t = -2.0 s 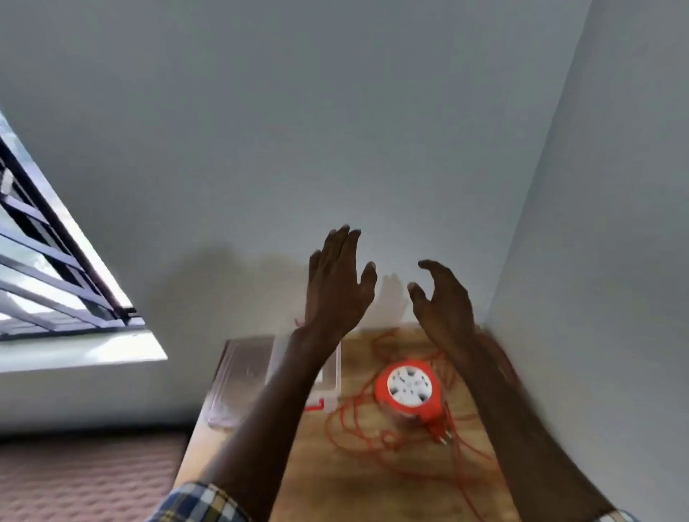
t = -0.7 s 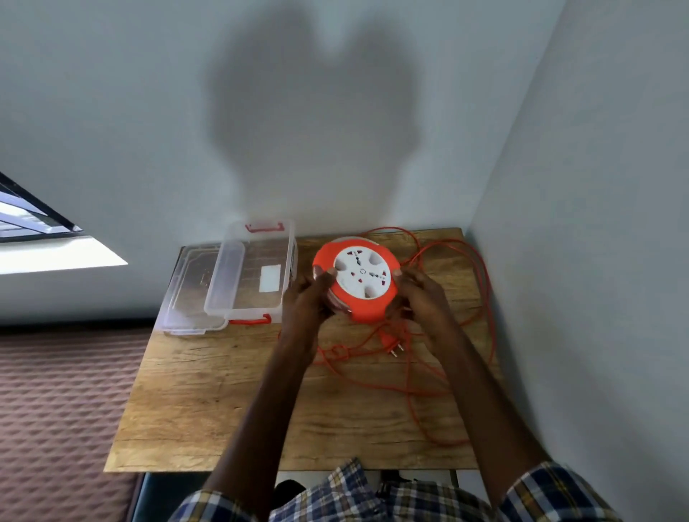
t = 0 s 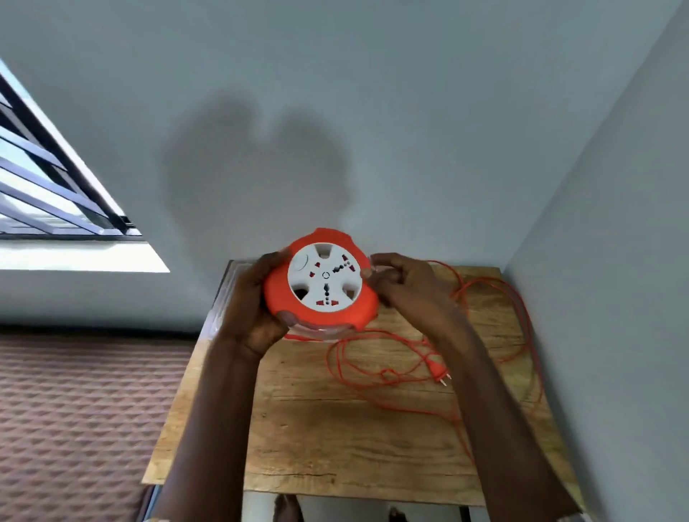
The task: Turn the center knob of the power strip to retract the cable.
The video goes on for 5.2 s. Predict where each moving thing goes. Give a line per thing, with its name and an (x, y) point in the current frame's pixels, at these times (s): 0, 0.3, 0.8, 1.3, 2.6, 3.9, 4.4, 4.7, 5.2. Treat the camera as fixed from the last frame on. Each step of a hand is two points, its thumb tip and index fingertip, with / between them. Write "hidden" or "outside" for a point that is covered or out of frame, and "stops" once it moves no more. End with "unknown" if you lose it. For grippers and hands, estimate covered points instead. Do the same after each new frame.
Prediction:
round orange power strip reel with cable: (322, 283) (269, 253) (259, 263) (308, 252) (333, 259) (334, 269) (339, 263) (337, 268) (341, 270)
left hand: (288, 255)/(312, 253) (229, 226)/(288, 227) (244, 232)/(295, 231) (298, 216)/(337, 221) (318, 221)/(356, 237) (323, 225)/(356, 246) (320, 221)/(357, 237) (324, 223)/(356, 240) (333, 226)/(361, 246)
right hand: (366, 270)/(367, 263) (316, 270)/(319, 275) (302, 285)/(302, 241) (309, 246)/(340, 228) (334, 261)/(350, 235) (358, 290)/(330, 265) (371, 281)/(343, 254) (369, 282)/(337, 267) (355, 266)/(359, 256)

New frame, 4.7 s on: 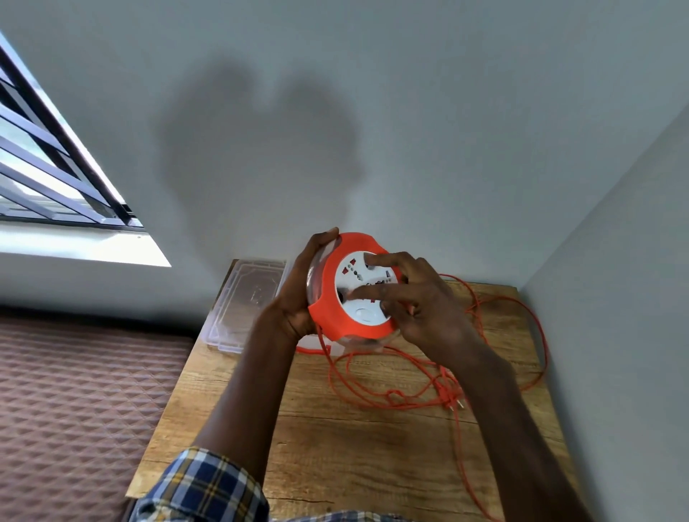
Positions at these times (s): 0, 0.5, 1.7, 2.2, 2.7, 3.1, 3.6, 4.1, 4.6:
left hand: (341, 235)/(375, 256) (351, 239)/(379, 262) (334, 235)/(372, 257) (343, 243)/(374, 266) (338, 239)/(374, 260) (342, 241)/(370, 263) (335, 238)/(372, 256) (343, 241)/(374, 261) (335, 244)/(363, 264)
right hand: (386, 303)/(354, 285) (373, 286)/(377, 274) (379, 302)/(360, 278) (378, 314)/(347, 287) (371, 299)/(358, 275) (371, 315)/(350, 282) (381, 311)/(353, 291) (347, 307)/(364, 261) (375, 321)/(346, 304)

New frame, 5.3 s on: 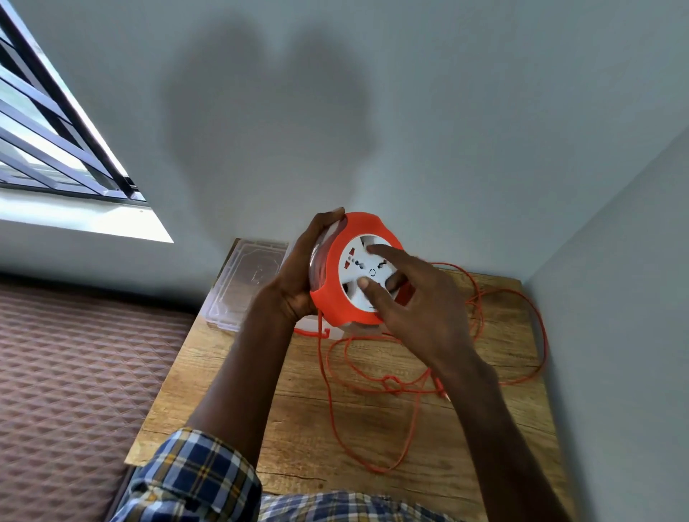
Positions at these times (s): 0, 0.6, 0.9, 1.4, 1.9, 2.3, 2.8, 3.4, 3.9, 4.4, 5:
round orange power strip reel with cable: (360, 271) (356, 280) (363, 270) (359, 279) (367, 275) (362, 285) (362, 283) (362, 279) (380, 261) (370, 257) (374, 253)
left hand: (340, 217)/(376, 236) (350, 225)/(377, 245) (356, 218)/(382, 239) (351, 224)/(381, 248) (362, 222)/(387, 245) (356, 229)/(386, 256) (358, 227)/(381, 250) (353, 221)/(383, 244) (365, 208)/(402, 227) (352, 203)/(394, 222) (359, 201)/(400, 223)
right hand: (363, 280)/(374, 241) (390, 298)/(350, 286) (354, 271)/(382, 240) (383, 305)/(353, 275) (358, 277)/(385, 245) (385, 310)/(362, 277) (358, 306)/(369, 257) (392, 300)/(358, 272) (378, 254)/(406, 233) (394, 287)/(366, 251) (388, 272)/(375, 241)

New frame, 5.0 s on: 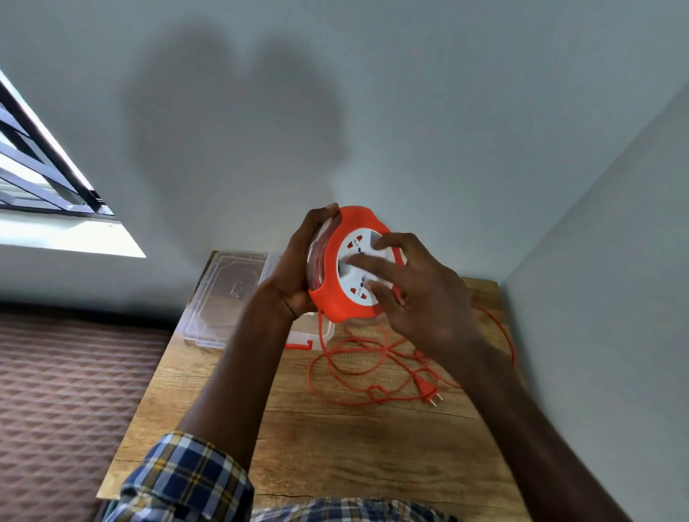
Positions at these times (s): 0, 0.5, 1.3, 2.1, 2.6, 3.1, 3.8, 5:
round orange power strip reel with cable: (353, 265) (363, 274) (360, 270) (362, 266) (365, 266) (362, 267) (367, 271) (372, 262)
left hand: (337, 212)/(378, 233) (353, 222)/(386, 244) (351, 216)/(386, 240) (349, 213)/(385, 236) (355, 214)/(387, 234) (349, 215)/(386, 238) (355, 219)/(390, 242) (357, 211)/(397, 232)
right hand: (368, 283)/(353, 252) (378, 304)/(349, 267) (392, 291)/(350, 273) (390, 297)/(361, 269) (368, 290)/(363, 235) (390, 295)/(362, 271) (359, 281)/(382, 239) (383, 282)/(386, 244)

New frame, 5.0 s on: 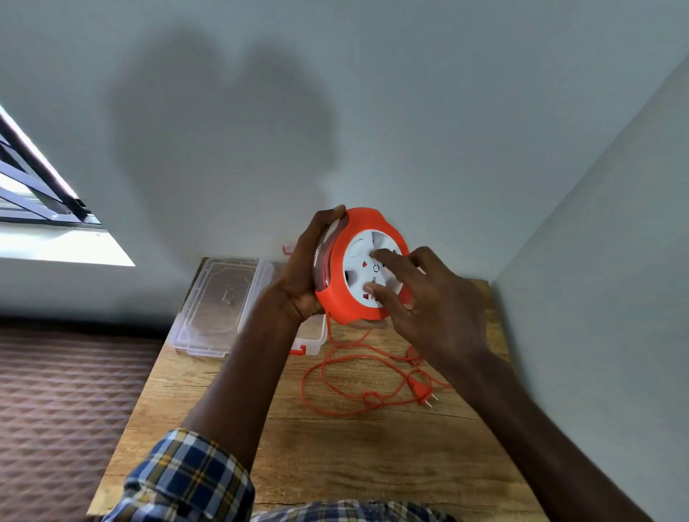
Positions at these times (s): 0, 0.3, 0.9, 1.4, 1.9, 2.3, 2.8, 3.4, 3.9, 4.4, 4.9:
round orange power strip reel with cable: (362, 266) (359, 274) (362, 275) (362, 280) (355, 266) (358, 276) (363, 273) (358, 274) (362, 271) (355, 274) (355, 279)
left hand: (346, 215)/(386, 235) (347, 219)/(383, 242) (350, 221)/(388, 242) (353, 225)/(390, 248) (341, 215)/(380, 236) (349, 221)/(382, 242) (349, 220)/(387, 240) (348, 220)/(385, 245) (349, 217)/(387, 237) (344, 220)/(379, 243) (342, 226)/(376, 250)
right hand: (373, 285)/(375, 247) (397, 301)/(354, 275) (360, 284)/(380, 243) (388, 307)/(352, 281) (375, 296)/(358, 262) (393, 301)/(350, 284) (359, 276)/(381, 242) (383, 302)/(352, 273) (370, 277)/(390, 242) (373, 290)/(349, 252) (370, 307)/(345, 267)

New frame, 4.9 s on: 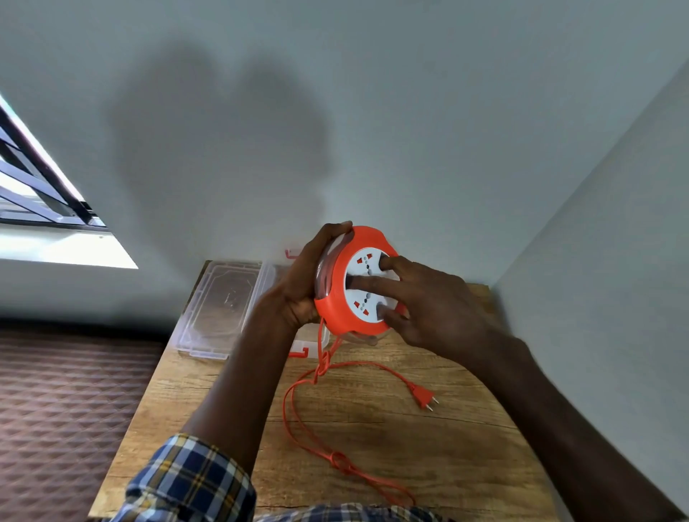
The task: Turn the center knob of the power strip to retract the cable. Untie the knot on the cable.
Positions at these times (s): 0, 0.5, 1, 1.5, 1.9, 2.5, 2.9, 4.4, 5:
round orange power strip reel with cable: (358, 282) (353, 262) (305, 235) (296, 246) (292, 247) (311, 249) (312, 246) (317, 257) (306, 265)
left hand: (347, 230)/(379, 254) (332, 215)/(371, 232) (260, 222)/(307, 208) (257, 230)/(304, 216) (252, 236)/(297, 222) (275, 232)/(318, 220) (274, 231)/(317, 219) (280, 240)/(320, 227) (271, 248)/(314, 237)
right hand: (374, 309)/(350, 270) (377, 275)/(374, 233) (366, 286)/(344, 302) (371, 308)/(377, 325) (403, 341)/(381, 295) (395, 314)/(405, 277) (375, 299)/(390, 288) (385, 305)/(374, 303) (394, 328)/(391, 301)

